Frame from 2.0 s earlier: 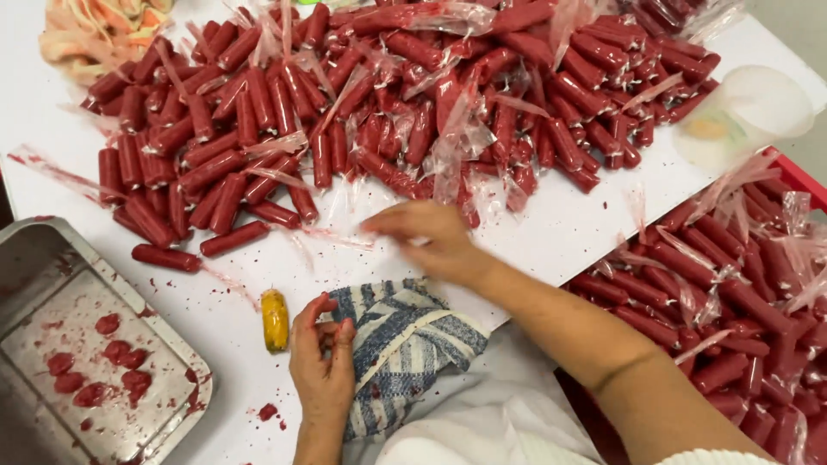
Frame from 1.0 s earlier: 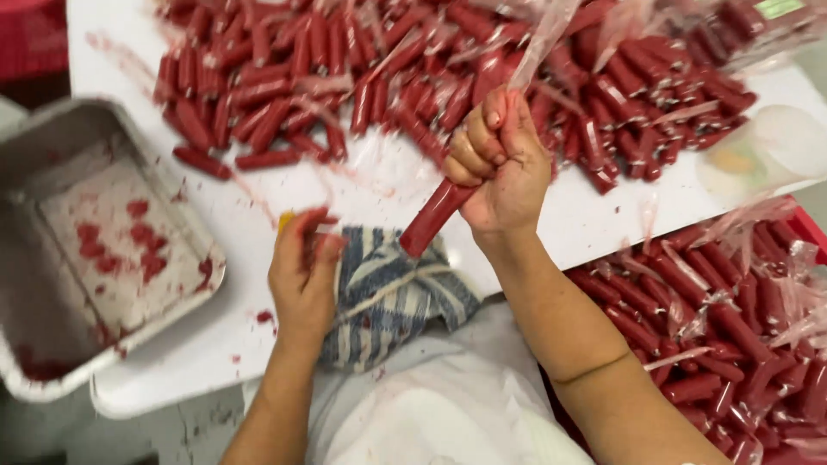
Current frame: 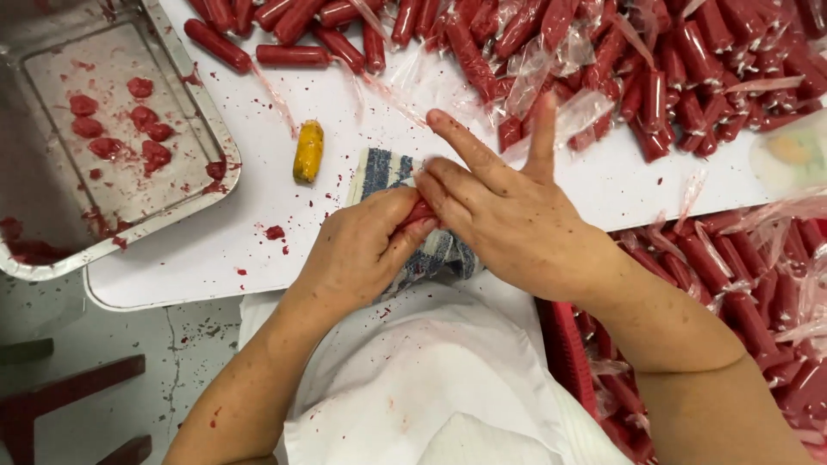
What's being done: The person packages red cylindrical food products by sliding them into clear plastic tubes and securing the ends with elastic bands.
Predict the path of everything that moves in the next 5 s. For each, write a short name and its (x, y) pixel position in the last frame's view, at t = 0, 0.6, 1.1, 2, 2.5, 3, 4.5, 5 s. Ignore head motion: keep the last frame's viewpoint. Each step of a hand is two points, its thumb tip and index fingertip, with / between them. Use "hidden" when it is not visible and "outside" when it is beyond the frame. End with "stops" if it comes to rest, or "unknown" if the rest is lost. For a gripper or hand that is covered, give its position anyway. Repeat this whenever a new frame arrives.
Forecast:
red sausage in clear plastic tube: (417, 213) (394, 233) (371, 235) (248, 328) (171, 355) (280, 210) (393, 325) (376, 183)
left hand: (426, 222)/(400, 232) (400, 239)/(387, 240) (400, 247)/(395, 212) (265, 325)/(260, 346) (159, 364)/(198, 380) (257, 285)/(251, 202) (384, 273)/(380, 280) (393, 225)/(401, 253)
right hand: (458, 197)/(422, 177) (422, 212)/(417, 216) (396, 208)/(389, 224) (346, 268)/(339, 199) (133, 87)/outside (289, 243)/(305, 269) (425, 307)/(424, 311) (405, 211)/(395, 216)

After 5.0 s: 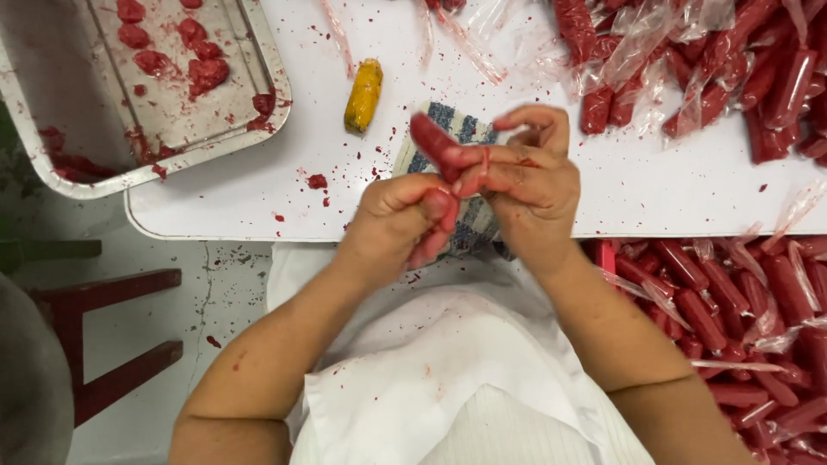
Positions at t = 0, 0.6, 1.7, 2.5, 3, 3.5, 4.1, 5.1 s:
red sausage in clear plastic tube: (438, 146) (451, 196) (461, 162) (498, 60) hidden hidden hidden hidden
red sausage in clear plastic tube: hidden hidden hidden hidden hidden (728, 61) (558, 171) (451, 201)
blue and white striped cloth: (459, 174) (459, 174) (459, 174) (459, 174) (459, 174) (491, 187) (459, 207) (459, 207)
left hand: (448, 196)/(451, 228) (471, 243)/(445, 188) (405, 143)/(428, 118) (411, 57)/(408, 36) (434, 136)/(431, 133) (493, 211)/(499, 200) (508, 163)/(509, 114) (469, 216)/(455, 208)
right hand: (468, 184)/(454, 188) (457, 209)/(443, 210) (459, 167)/(444, 158) outside (415, 62)/outside (690, 94)/(691, 65) (696, 64)/(667, 91) (499, 175)/(482, 189)

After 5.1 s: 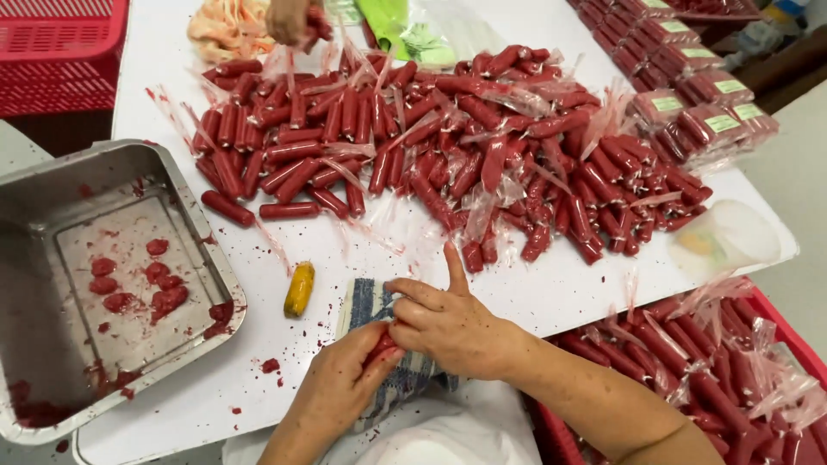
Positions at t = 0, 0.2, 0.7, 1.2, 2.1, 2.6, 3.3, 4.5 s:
red sausage in clear plastic tube: (382, 346) (370, 350) (332, 374) outside (336, 341) (363, 338) (375, 325) (430, 291)
small yellow cutter: (300, 289) (300, 289) (300, 289) (300, 289) (300, 289) (300, 289) (300, 289) (323, 289)
left hand: (400, 354)/(389, 351) (389, 359)/(384, 340) (353, 382)/(341, 387) outside (317, 336)/(343, 335) (346, 299)/(365, 315) (375, 322)/(375, 299) (318, 304)/(315, 285)
right hand: (410, 318)/(403, 331) (395, 326)/(377, 335) (337, 339)/(354, 341) (314, 237)/(319, 225) (353, 330)/(339, 350) (372, 325)/(361, 350) (398, 326)/(376, 336) (460, 265)/(460, 276)

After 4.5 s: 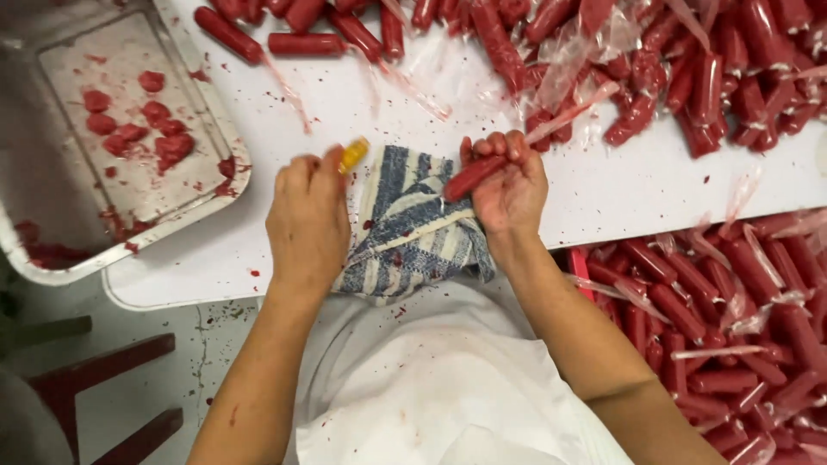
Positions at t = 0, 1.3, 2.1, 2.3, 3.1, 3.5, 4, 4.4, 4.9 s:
red sausage in clear plastic tube: (476, 176) (462, 217) (392, 230) (381, 289) (396, 175) (422, 223) (420, 224) (424, 215) (437, 241)
small yellow cutter: (346, 160) (289, 140) stops
left hand: (341, 178)/(337, 155) (462, 201)/(487, 201) (370, 290)/(379, 303) (375, 323)/(373, 320) (410, 226)/(418, 244) (374, 243)/(399, 242) (427, 255)/(402, 232) (422, 249)/(406, 215) (428, 225)/(432, 233)
right hand: (520, 147)/(517, 162) (465, 212)/(444, 227) (371, 291)/(364, 285) (392, 314)/(380, 322) (425, 208)/(416, 209) (424, 250)/(406, 254) (428, 247)/(408, 242) (415, 219)/(420, 202) (424, 241)/(401, 212)

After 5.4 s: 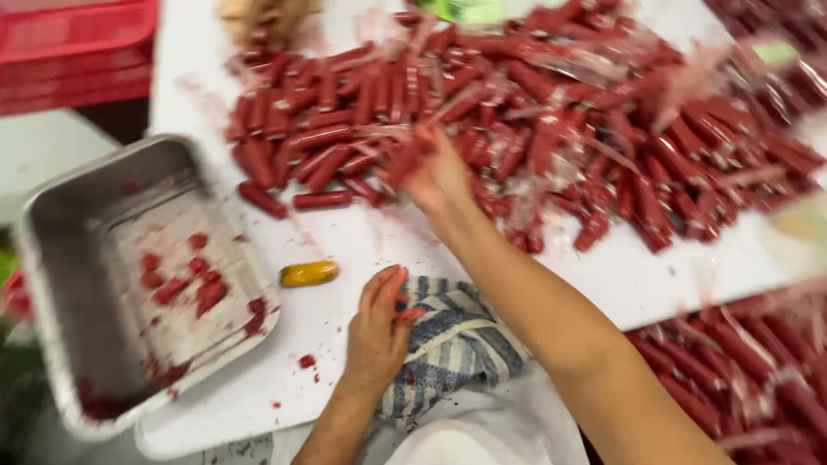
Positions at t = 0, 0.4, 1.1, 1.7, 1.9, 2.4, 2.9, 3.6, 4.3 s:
red sausage in clear plastic tube: (483, 196) (483, 196) (466, 180) (420, 314) (426, 350) (438, 375) (399, 370) (402, 389) (385, 375)
left hand: (404, 310)/(398, 271) (411, 309)/(405, 284) (424, 302)/(427, 290) (386, 291)/(419, 282) (422, 317)/(440, 301) (456, 381)/(433, 378) (419, 365)/(405, 367) (428, 371)/(407, 386) (427, 368)/(406, 369)
right hand: (430, 120)/(417, 127) (390, 252)/(370, 230) (463, 190)/(463, 176) (417, 373)/(422, 358) (485, 369)/(465, 350) (481, 292)/(468, 316) (520, 312)/(497, 307) (436, 352)/(419, 343) (421, 331)/(423, 346)

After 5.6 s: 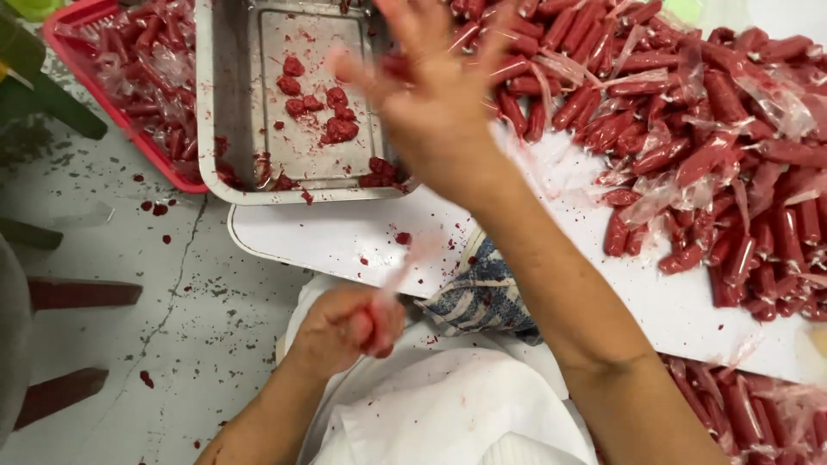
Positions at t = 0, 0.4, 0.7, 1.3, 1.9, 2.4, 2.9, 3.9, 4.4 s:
red sausage in clear plastic tube: (375, 323) (487, 268) (510, 272) (538, 267) (492, 276) (489, 306) (536, 245) (543, 265) (558, 304)
left hand: (370, 326)/(389, 345) (461, 297)/(450, 271) (519, 264)/(545, 261) (553, 260)/(568, 274) (450, 328)/(447, 342) (505, 302)/(509, 289) (512, 282)/(510, 295) (530, 318)/(520, 277) (569, 294)/(562, 302)
right hand: (391, 164)/(371, 164) (511, 263)/(498, 284) (502, 266)/(481, 269) (554, 268)/(531, 276) (496, 320)/(483, 315) (548, 300)/(545, 293) (585, 282)/(568, 278) (531, 275)/(537, 263) (552, 315)/(520, 284)

